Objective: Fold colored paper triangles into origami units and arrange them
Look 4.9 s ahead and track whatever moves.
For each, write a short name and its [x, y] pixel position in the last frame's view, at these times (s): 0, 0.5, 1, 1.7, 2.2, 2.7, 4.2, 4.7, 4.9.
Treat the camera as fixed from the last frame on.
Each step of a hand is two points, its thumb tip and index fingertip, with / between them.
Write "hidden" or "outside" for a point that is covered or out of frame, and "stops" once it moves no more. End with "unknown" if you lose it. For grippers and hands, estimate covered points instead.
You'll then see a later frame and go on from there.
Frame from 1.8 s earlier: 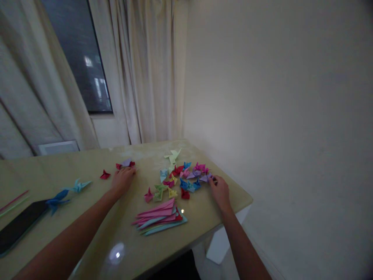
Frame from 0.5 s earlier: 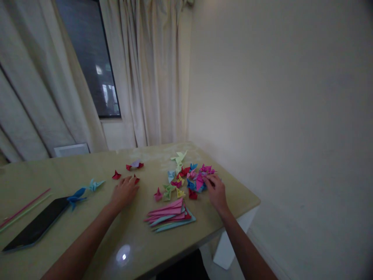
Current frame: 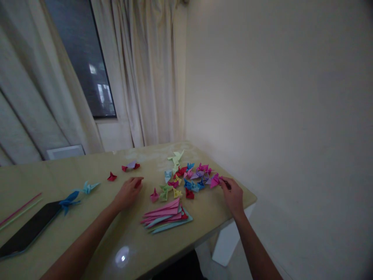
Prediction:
magenta origami unit: [214, 181] [213, 173] [218, 173] stops
red origami unit: [139, 183] [137, 185] [145, 184] [169, 190] [162, 177] [157, 182] stops
red origami unit: [112, 177] [112, 177] [112, 177] [112, 177] [111, 176] [133, 183] [186, 189] [176, 185] [176, 187]
lavender folded paper triangle: [132, 166] [132, 166] [132, 166] [132, 166] [132, 166] [132, 166] [139, 174] [135, 181] [133, 180]
left hand: [140, 184]/[141, 181] [141, 186]/[138, 178] [146, 189]/[148, 182] [165, 201]/[170, 201] [121, 181]/[119, 173] [134, 184]/[133, 183] [139, 180]/[139, 178] [135, 190]/[135, 190] [134, 189]/[134, 187]
right hand: [221, 179]/[219, 178] [218, 173]/[217, 173] [221, 171]/[220, 170] [171, 191]/[168, 188] [168, 177]/[167, 177] [158, 179]/[158, 179] [191, 192]/[187, 191] [179, 188]/[175, 188] [194, 175]/[195, 170]

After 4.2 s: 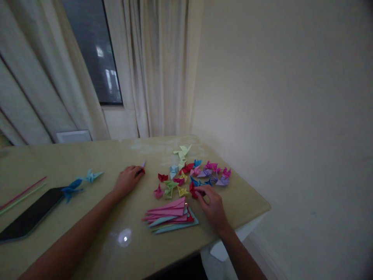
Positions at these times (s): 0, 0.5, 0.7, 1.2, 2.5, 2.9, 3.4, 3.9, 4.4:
red origami unit: [193, 188] [181, 183] [181, 184] hidden hidden hidden hidden hidden hidden
lavender folded paper triangle: [143, 166] [138, 173] [136, 172] [129, 180] [132, 179] [138, 180] [136, 179] [135, 169] [167, 184]
pile of colorful origami units: [192, 174] [192, 174] [192, 174] [191, 176] [179, 175] [168, 178] [175, 177] stops
left hand: [142, 172]/[143, 170] [138, 183]/[138, 182] [137, 182]/[137, 179] [174, 169]/[171, 159] [133, 184]/[132, 175] [131, 180]/[133, 178] [136, 187]/[136, 187] [128, 173]/[131, 171] [161, 190]/[164, 187]
right hand: [197, 192]/[193, 190] [184, 185]/[180, 185] [202, 174]/[202, 168] [215, 178]/[216, 162] [183, 160]/[183, 156] [173, 175]/[172, 172] [175, 176]/[172, 174] [176, 175]/[173, 175] [169, 181]/[167, 182]

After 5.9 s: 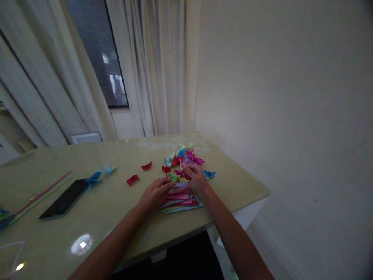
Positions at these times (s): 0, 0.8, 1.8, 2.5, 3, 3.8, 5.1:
red origami unit: [133, 180] [134, 178] [177, 163] hidden hidden hidden hidden
red origami unit: [147, 166] [147, 166] [148, 166] [165, 172] [177, 171] hidden hidden
blue origami flower: [94, 180] [94, 180] [94, 180] [94, 180] [94, 176] [164, 175] [209, 156]
light blue origami flower: [109, 170] [109, 170] [109, 170] [109, 170] [109, 170] [109, 170] [143, 175]
left hand: [170, 187]/[176, 185] [136, 178]/[137, 176] [149, 169]/[149, 164] [163, 173]/[164, 174] [108, 176]/[105, 170] [165, 179]/[160, 172] [145, 173]/[140, 169]
right hand: [184, 167]/[182, 174] [182, 169]/[181, 176] [180, 165]/[178, 166] [166, 172]/[164, 170] [180, 163]/[176, 162] [166, 175]/[162, 173] [212, 155]/[211, 156]

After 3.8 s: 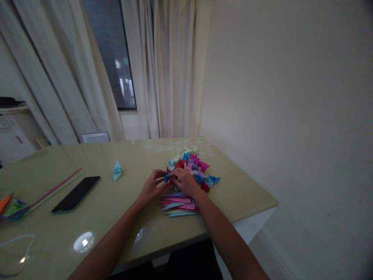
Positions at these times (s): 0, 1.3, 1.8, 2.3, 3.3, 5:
blue origami flower: [169, 177] [214, 161] [211, 165] stops
light blue origami flower: [118, 171] [149, 177] [151, 177] [168, 165] stops
left hand: [169, 182]/[165, 174] [150, 175]/[145, 170] [152, 175]/[149, 171] [162, 165]/[160, 160] [172, 179]/[174, 175] [186, 216]/[184, 194]
right hand: [170, 178]/[167, 175] [217, 160]/[216, 161] [216, 163]/[219, 161] unknown

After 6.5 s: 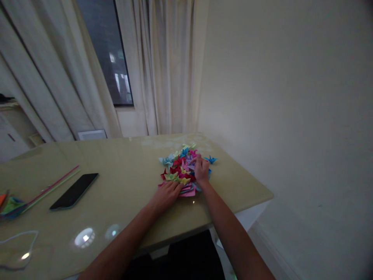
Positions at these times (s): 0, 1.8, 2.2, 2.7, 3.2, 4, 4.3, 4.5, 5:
stack of folded paper triangles: [185, 190] [172, 175] [163, 169] [170, 169] [167, 170] [170, 175] [170, 179] stops
left hand: [177, 191]/[184, 185] [175, 179]/[171, 165] [170, 173]/[161, 159] [171, 173]/[168, 163] [166, 170]/[166, 164] [179, 183]/[174, 167] [178, 181]/[173, 174] [178, 183]/[173, 171] [176, 184]/[177, 180]

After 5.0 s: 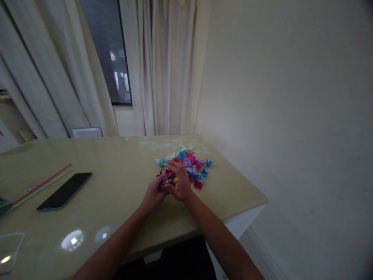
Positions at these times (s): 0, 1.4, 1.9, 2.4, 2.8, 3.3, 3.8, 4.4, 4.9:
stack of folded paper triangles: [166, 180] [176, 186] [178, 162] [181, 172] [181, 175] [177, 169] [179, 182] [172, 168] [179, 176]
pile of colorful origami units: [189, 166] [189, 166] [189, 166] [189, 166] [188, 168] [182, 157] [181, 170] [181, 164] [177, 165]
left hand: [173, 186]/[173, 181] [176, 190]/[177, 186] [182, 150]/[177, 156] [183, 140]/[181, 146] [181, 165]/[176, 153] [177, 145]/[175, 137] [174, 192]/[174, 166] [160, 154]/[158, 151] [175, 177]/[171, 157]
right hand: [163, 187]/[165, 165] [204, 159]/[196, 160] [213, 158]/[206, 161] [212, 158]/[206, 161] [192, 154]/[194, 153] [182, 145]/[183, 139] [190, 186]/[182, 164] [186, 158]/[185, 148] [172, 173]/[167, 163]

